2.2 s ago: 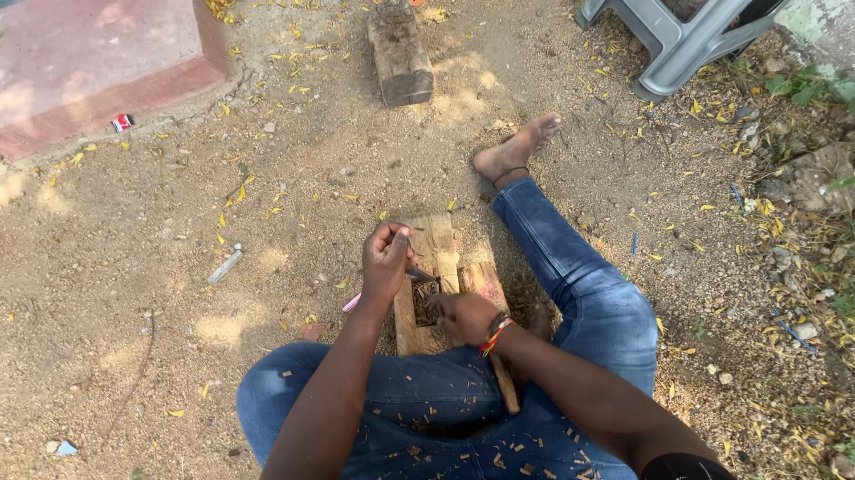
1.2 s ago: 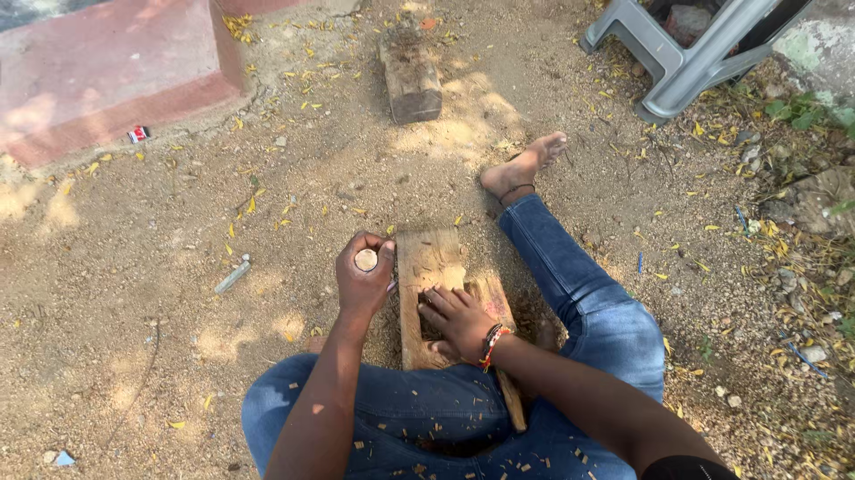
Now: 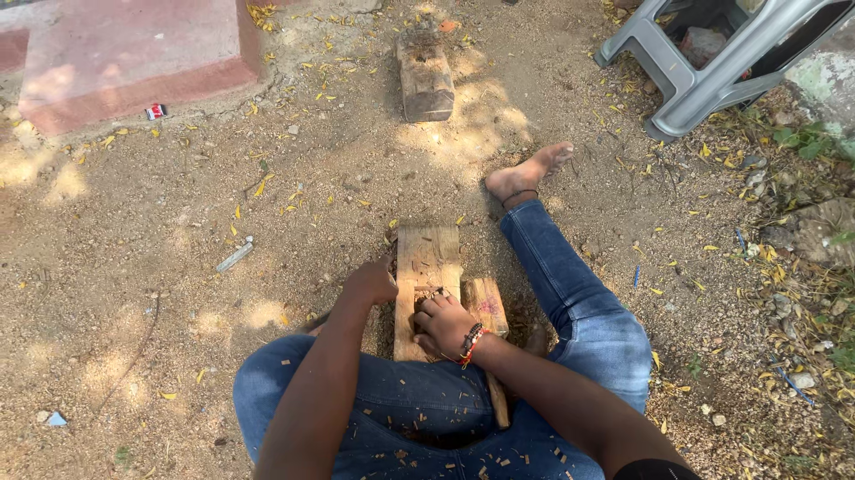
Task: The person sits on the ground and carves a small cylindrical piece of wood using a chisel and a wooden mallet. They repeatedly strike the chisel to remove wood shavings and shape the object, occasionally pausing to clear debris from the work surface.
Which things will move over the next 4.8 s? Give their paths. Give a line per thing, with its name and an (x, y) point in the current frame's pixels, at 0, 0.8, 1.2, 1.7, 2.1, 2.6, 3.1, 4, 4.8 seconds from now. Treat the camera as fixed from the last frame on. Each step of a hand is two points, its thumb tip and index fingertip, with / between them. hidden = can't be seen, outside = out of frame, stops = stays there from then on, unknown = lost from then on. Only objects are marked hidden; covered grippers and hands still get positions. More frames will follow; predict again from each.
wooden-handled chisel: (329, 316) (333, 325) (335, 329) (329, 323) (339, 331) (336, 326) (336, 327) (344, 325) (347, 335)
left hand: (393, 291)/(384, 254) (398, 307)/(405, 259) (406, 321)/(404, 259) (402, 317)/(408, 254) (404, 317)/(407, 257) (406, 320)/(407, 258) (401, 318)/(403, 260) (401, 306)/(401, 272) (405, 311)/(409, 273)
right hand: (419, 342)/(421, 323) (432, 337)/(418, 326) (459, 293)/(452, 286) (425, 320)/(420, 282) (421, 342)/(424, 301) (411, 349)/(414, 323) (418, 355)/(416, 323) (446, 326)/(451, 277) (422, 352)/(427, 325)

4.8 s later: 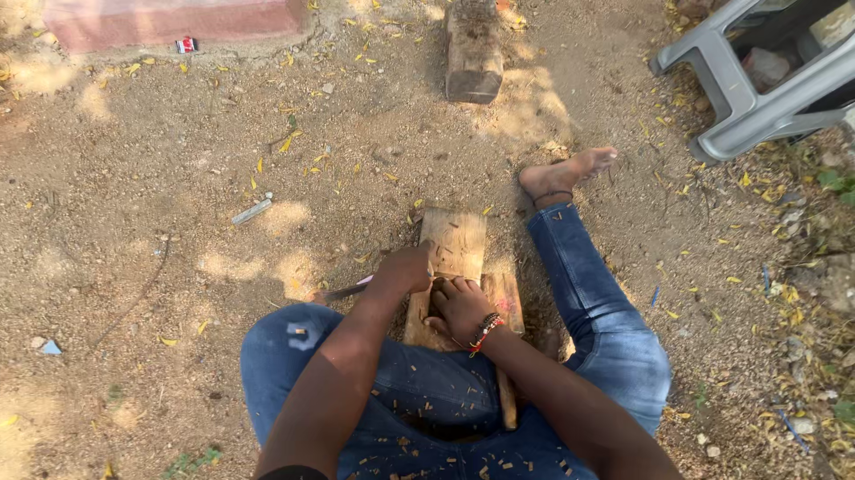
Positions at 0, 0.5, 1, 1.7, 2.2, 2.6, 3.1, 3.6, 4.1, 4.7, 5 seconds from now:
right hand: (430, 320)/(437, 294) (426, 329)/(430, 309) (450, 312)/(430, 305) (511, 259)/(521, 230) (430, 326)/(437, 291) (423, 333)/(431, 305) (431, 338)/(428, 306) (450, 322)/(446, 318) (454, 316)/(448, 314) (425, 333)/(425, 305) (429, 336)/(426, 306)

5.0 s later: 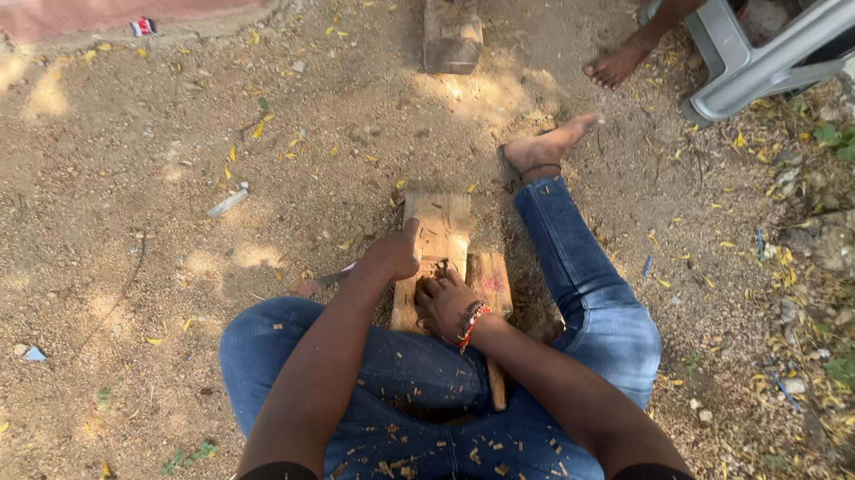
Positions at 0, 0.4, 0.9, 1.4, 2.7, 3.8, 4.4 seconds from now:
wooden-handled chisel: (339, 276) (338, 275) (339, 275) (340, 277) (341, 283) (347, 293) (347, 294)
left hand: (411, 265)/(411, 220) (412, 266)/(410, 219) (414, 266)/(410, 216) (412, 268)/(410, 220) (415, 272)/(412, 228) (414, 286)/(415, 243) (409, 284)/(420, 247)
right hand: (423, 323)/(419, 293) (429, 312)/(423, 295) (439, 318)/(427, 301) (443, 309)/(435, 304) (422, 322)/(417, 290) (435, 314)/(428, 271) (454, 349)/(436, 324)

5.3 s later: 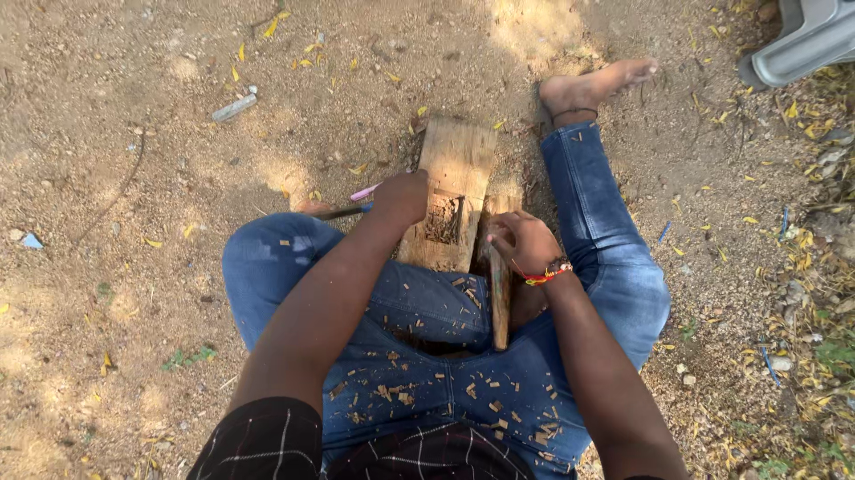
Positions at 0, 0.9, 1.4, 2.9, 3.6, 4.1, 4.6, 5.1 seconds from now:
wooden-handled chisel: (353, 211) (457, 153) (466, 152) (470, 162) (472, 158) (481, 167) (489, 176) (476, 173)
flat wooden mallet: (501, 264) (508, 244) (539, 232) (530, 211) (693, 187) (505, 167) (524, 173) (539, 178)
left hand: (415, 199)/(419, 184) (496, 157)/(471, 156) (493, 162)/(474, 147) (501, 167)/(490, 172) (502, 167)/(494, 161) (500, 177)/(491, 157) (513, 186)/(504, 177) (501, 183)/(491, 167)
right hand: (490, 239)/(493, 222) (487, 308)/(522, 254) (549, 259)/(545, 242) (515, 265)/(515, 267) (612, 230)/(644, 222) (577, 185)/(592, 174) unknown

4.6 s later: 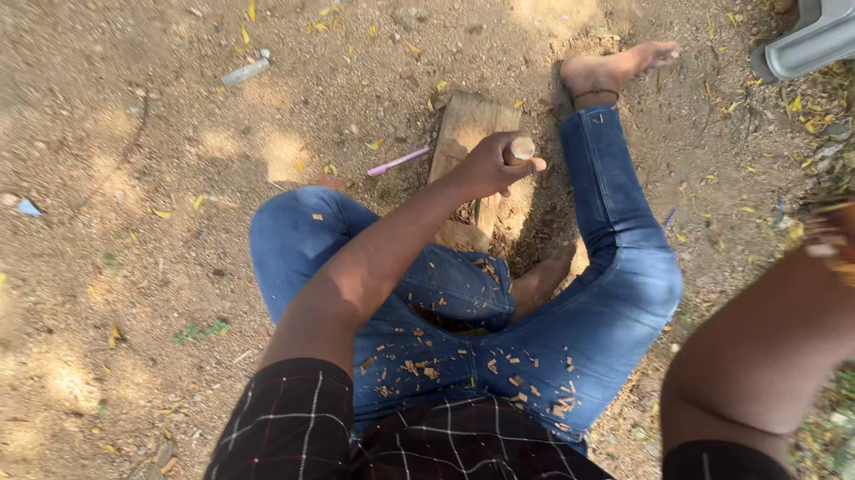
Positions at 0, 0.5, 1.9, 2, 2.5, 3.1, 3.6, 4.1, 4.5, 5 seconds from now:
wooden-handled chisel: (517, 153) (505, 149) (507, 150) (512, 154) (514, 164) (515, 172) (443, 169) (512, 175) (520, 182) (501, 166)
flat wooden mallet: (567, 154) (571, 160) (570, 182) (585, 166) (822, 211) (576, 177) (574, 181) (616, 183) (815, 273) (577, 185)
left hand: (543, 165)/(530, 154) (531, 161)/(520, 143) (536, 159)/(524, 156) (537, 165)/(527, 155) (542, 172)/(525, 161) (544, 184)/(535, 164) (438, 136)/(438, 139) (532, 191)/(521, 166) (543, 202)/(532, 183) (530, 199)/(517, 183)

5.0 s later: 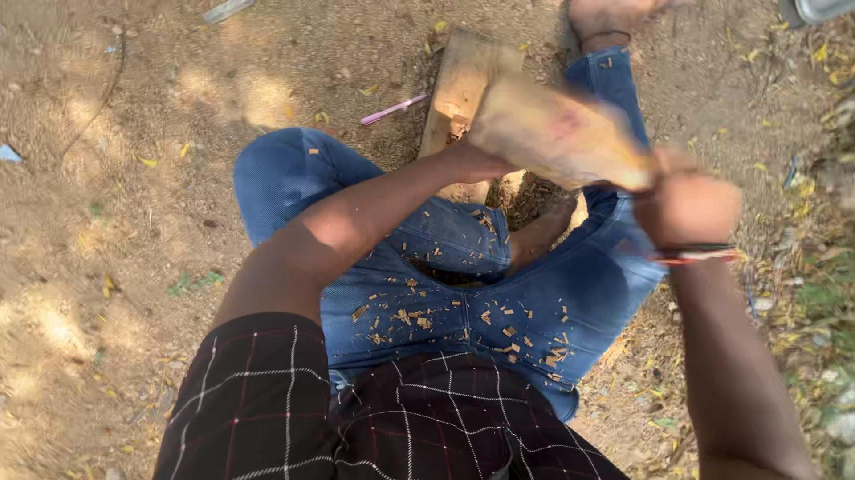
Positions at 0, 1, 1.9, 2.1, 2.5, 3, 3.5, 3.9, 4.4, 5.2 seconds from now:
wooden-handled chisel: (499, 122) (459, 88) (480, 116) (477, 123) (465, 126) (488, 138) (492, 146) (503, 154) (500, 134) (490, 95)
flat wooden mallet: (581, 144) (626, 118) (604, 125) (599, 128) (594, 128) outside (574, 140) (581, 136) (588, 131) (543, 133)
left hand: (529, 160)/(516, 142) (486, 88)/(478, 84) (511, 128)/(494, 126) (508, 135)/(491, 131) (494, 125)/(477, 126) (515, 148)/(501, 148) (518, 157)/(507, 148) (532, 163)/(515, 167) (519, 139)/(507, 139) (526, 101)/(503, 106)
right hand: (657, 176)/(671, 171) (572, 188)/(575, 203) (558, 194)/(566, 206) (556, 196)/(563, 206) (552, 200)/(558, 201) (729, 179)/(742, 183) (611, 178)/(635, 181) (752, 146)/(770, 143) (542, 208)/(558, 211) (532, 199)/(544, 200)

